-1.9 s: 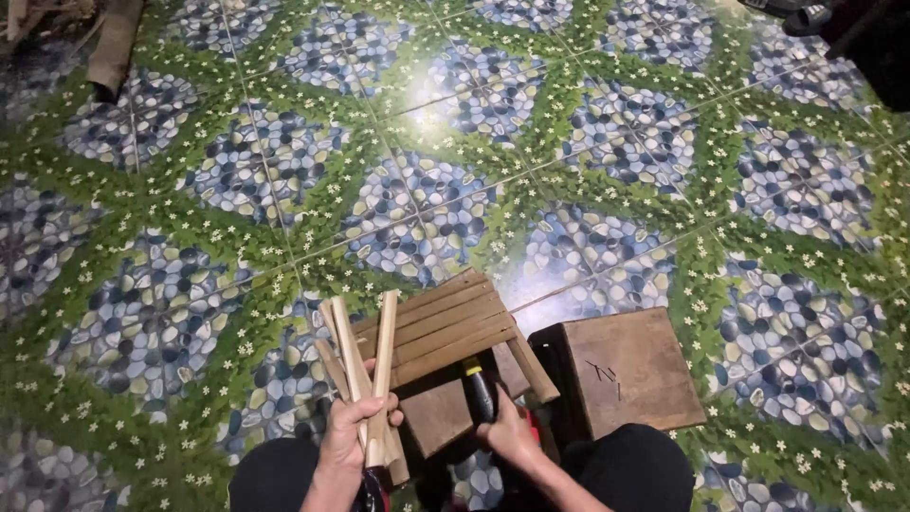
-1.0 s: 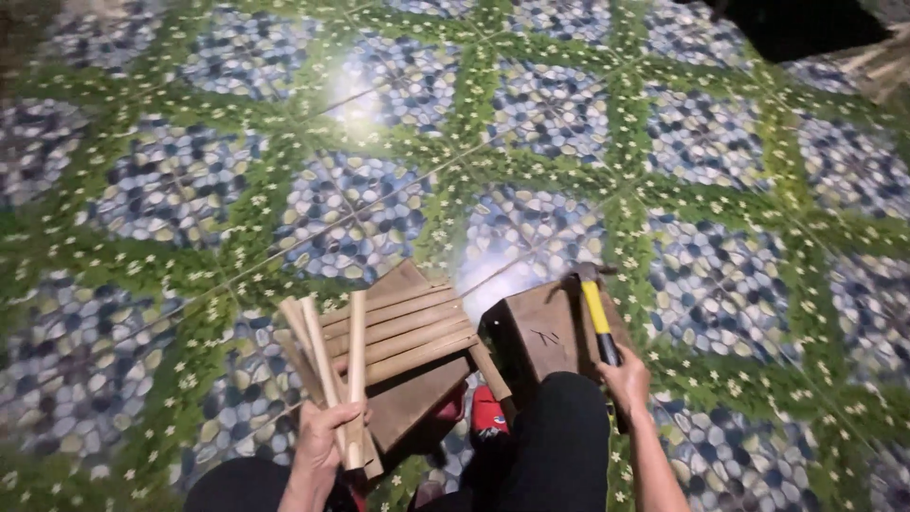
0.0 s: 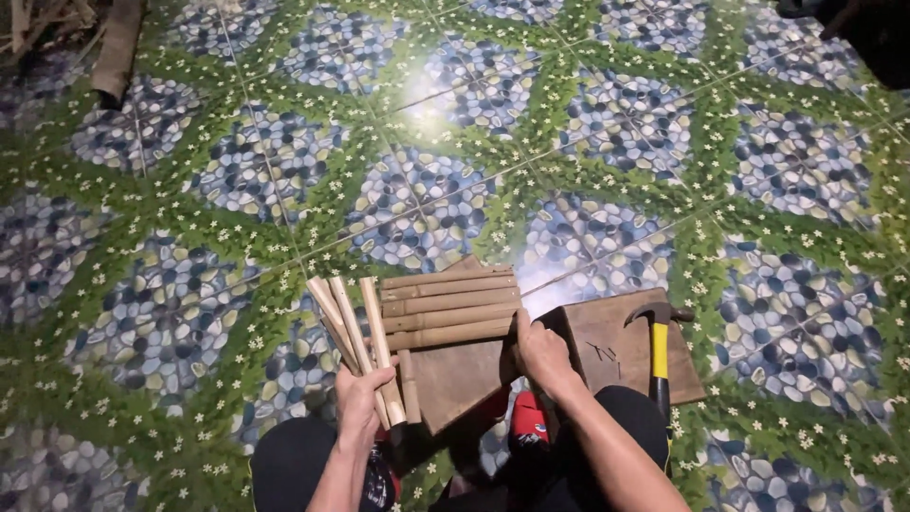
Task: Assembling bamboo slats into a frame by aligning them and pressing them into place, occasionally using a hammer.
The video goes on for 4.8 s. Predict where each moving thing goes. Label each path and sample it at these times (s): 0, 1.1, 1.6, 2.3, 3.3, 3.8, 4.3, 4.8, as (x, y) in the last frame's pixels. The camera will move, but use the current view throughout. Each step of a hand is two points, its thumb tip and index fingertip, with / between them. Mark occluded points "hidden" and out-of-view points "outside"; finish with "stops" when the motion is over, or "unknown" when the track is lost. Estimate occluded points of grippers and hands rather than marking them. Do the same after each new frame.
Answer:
bundle of bamboo slats: (363, 350) (388, 340) (379, 338) (401, 340) (416, 336) (400, 339) (351, 335) (347, 340)
bamboo slat: hidden hidden hidden hidden hidden (429, 374) (483, 330) (461, 336)
left hand: (391, 371)/(371, 342) (412, 375)/(404, 344) (406, 370)/(392, 339) (425, 375)/(413, 341) (437, 373)/(424, 344) (420, 391)/(417, 352) (387, 358)/(377, 333) (381, 358)/(366, 336)
right hand: (522, 342)/(524, 314) (462, 344)/(459, 339) (483, 347)/(464, 327) (492, 355)/(487, 360) (623, 342)/(623, 336) (444, 344)/(441, 341) (464, 339)/(466, 348) (447, 348)/(441, 352)

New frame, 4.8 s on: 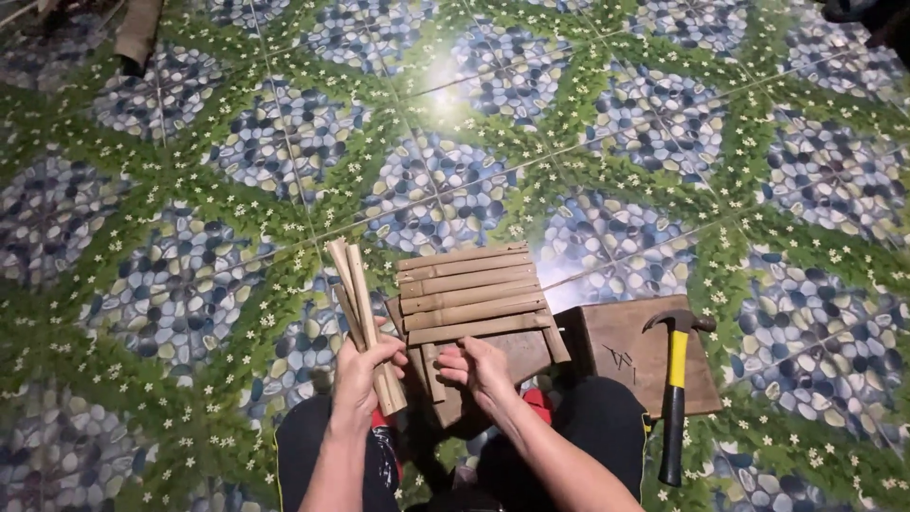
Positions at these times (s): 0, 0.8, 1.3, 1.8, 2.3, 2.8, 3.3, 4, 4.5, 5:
bundle of bamboo slats: (364, 324) (382, 327) (408, 335) (398, 326) (361, 321) (363, 324) (370, 320) (383, 323) (420, 332) (368, 330)
bamboo slat: hidden hidden (434, 357) (467, 366) (485, 337) (485, 338) (492, 337) (492, 335) (507, 329) (507, 329)
bamboo slat: hidden hidden hidden hidden hidden hidden hidden (399, 321) (445, 355) (500, 345)
bamboo slat: hidden hidden hidden hidden hidden hidden hidden (375, 313) (429, 325) (372, 329)
left hand: (398, 345)/(384, 322) (406, 336)/(399, 319) (434, 351)/(431, 339) (413, 333)/(418, 325) (373, 317)/(390, 319) (378, 324)/(387, 323) (387, 330)/(391, 322) (404, 336)/(407, 334) (445, 363)/(444, 348) (376, 323)/(390, 316)
right hand: (463, 339)/(455, 342) (473, 338)/(459, 346) (447, 339)/(455, 317) (444, 353)/(452, 323) (467, 341)/(459, 357) (464, 342)/(459, 354) (465, 336)/(452, 364) (460, 338)/(454, 361) (451, 342)/(454, 321) (474, 350)/(473, 361)

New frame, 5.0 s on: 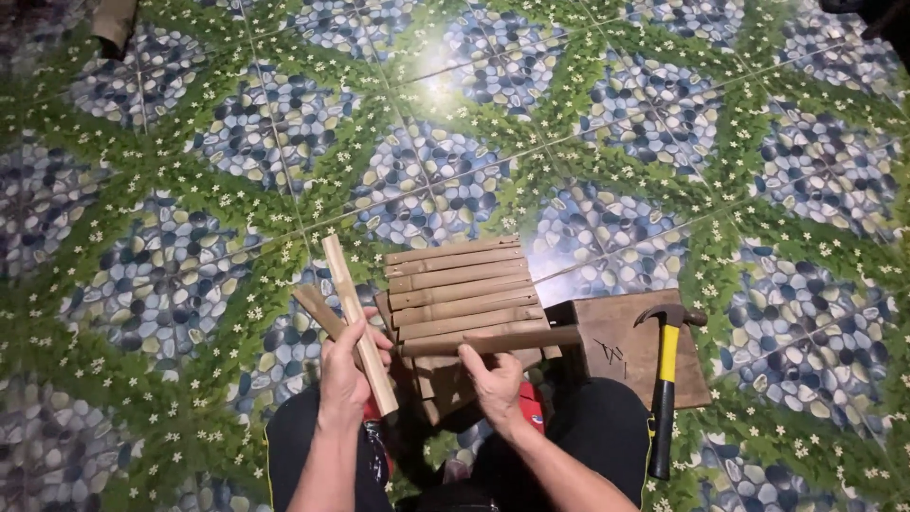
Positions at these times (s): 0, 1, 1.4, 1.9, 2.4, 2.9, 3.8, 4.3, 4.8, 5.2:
bundle of bamboo slats: (354, 327) (372, 322) (376, 324) (377, 328) hidden hidden hidden hidden hidden hidden
bamboo slat: (358, 326) (380, 320) (383, 320) (388, 326) (437, 376) (521, 352) (484, 362) stops
brown bamboo slat: (338, 327) (356, 332) (354, 330) (359, 335) (410, 350) (353, 344) (376, 344) (381, 346) (406, 353) (434, 326)
left hand: (362, 320)/(377, 312) (383, 324)/(392, 318) (384, 326)/(392, 309) (391, 331)/(383, 316) (442, 383)/(447, 326) (368, 323)/(378, 303) (379, 323)/(376, 303) (383, 327)/(384, 307) (408, 334)/(404, 325) (420, 338)/(414, 311)
right hand: (463, 347)/(462, 358) (471, 344)/(454, 369) (472, 342)/(455, 373) (467, 345)/(463, 376) (429, 377)/(442, 338) (503, 354)/(488, 373) (472, 364)/(463, 381) (475, 359)/(464, 385) (426, 391)/(428, 406) (454, 370)/(445, 368)

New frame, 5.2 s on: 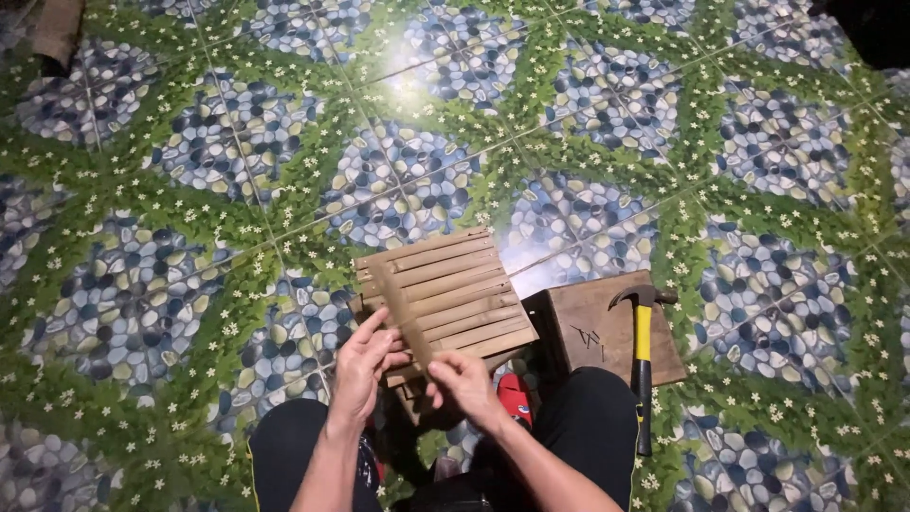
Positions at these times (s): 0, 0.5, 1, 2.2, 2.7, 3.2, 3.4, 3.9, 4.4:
brown bamboo slat: (407, 324) (475, 296) (603, 294) (598, 328) stops
left hand: (392, 337)/(385, 310) (414, 348)/(396, 310) (429, 378)/(427, 324) (443, 401)/(435, 339) (429, 391)/(430, 331) (426, 390)/(431, 333) (426, 391)/(431, 336) (431, 388)/(433, 340) (413, 383)/(433, 341)
right hand: (430, 366)/(422, 365) (485, 326)/(484, 337) (612, 317)/(613, 331) (444, 344)/(442, 316) (448, 364)/(446, 328) (439, 362)/(442, 325) (438, 353)/(443, 325) (454, 324)/(456, 328) (463, 317)/(458, 321)

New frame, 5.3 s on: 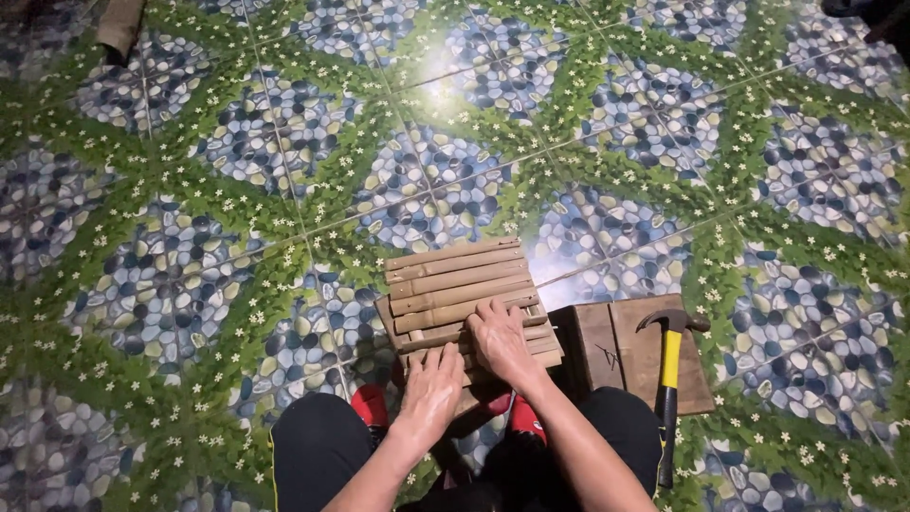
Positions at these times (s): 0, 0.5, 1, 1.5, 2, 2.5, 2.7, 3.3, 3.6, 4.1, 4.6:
left hand: (447, 375)/(457, 355) (447, 376)/(457, 354) (448, 375)/(457, 354) (448, 380)/(456, 358) (466, 405)/(457, 375) (450, 389)/(455, 380) (452, 387)/(455, 379) (470, 404)/(457, 380) (470, 405)/(459, 379) (452, 393)/(460, 387) (456, 401)/(460, 398)
right hand: (480, 331)/(480, 334) (481, 331)/(480, 335) (477, 325)/(479, 329) (464, 341)/(475, 345) (475, 345)/(473, 346) (472, 343)/(474, 351) (469, 339)/(471, 347) (463, 342)/(466, 344) (469, 340)/(469, 343) (486, 363)/(484, 363) (483, 360)/(479, 362)

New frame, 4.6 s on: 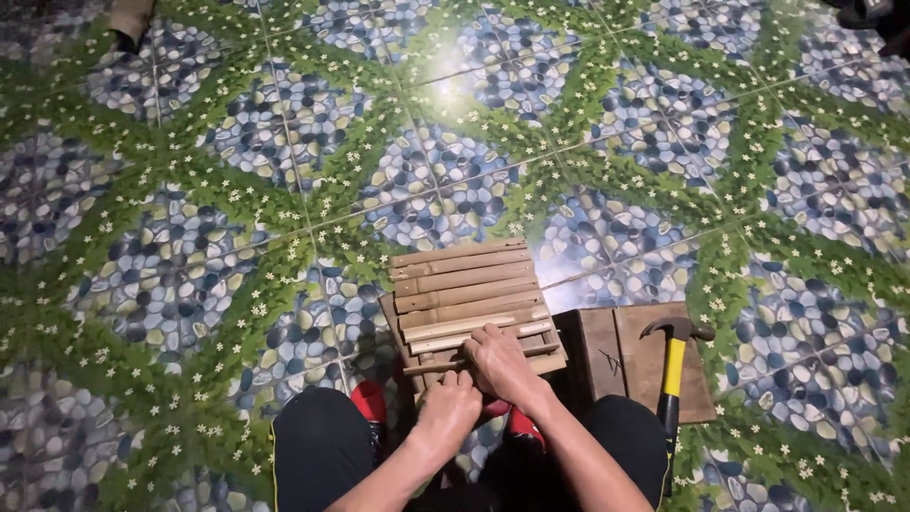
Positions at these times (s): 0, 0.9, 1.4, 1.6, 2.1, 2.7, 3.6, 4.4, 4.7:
left hand: (457, 402)/(461, 399) (459, 400)/(466, 395) (461, 392)/(466, 391) (464, 391)/(470, 379) (448, 381)/(473, 357) (450, 383)/(479, 361) (437, 362)/(435, 337) (396, 389)/(385, 368) (405, 386)/(392, 362)
right hand: (485, 362)/(482, 363) (493, 354)/(483, 353) (490, 354)/(485, 352) (492, 333)/(497, 339) (573, 332)/(565, 326) (578, 349)/(566, 351) (563, 340)/(556, 336) (594, 361)/(592, 331) (580, 357)/(580, 319)

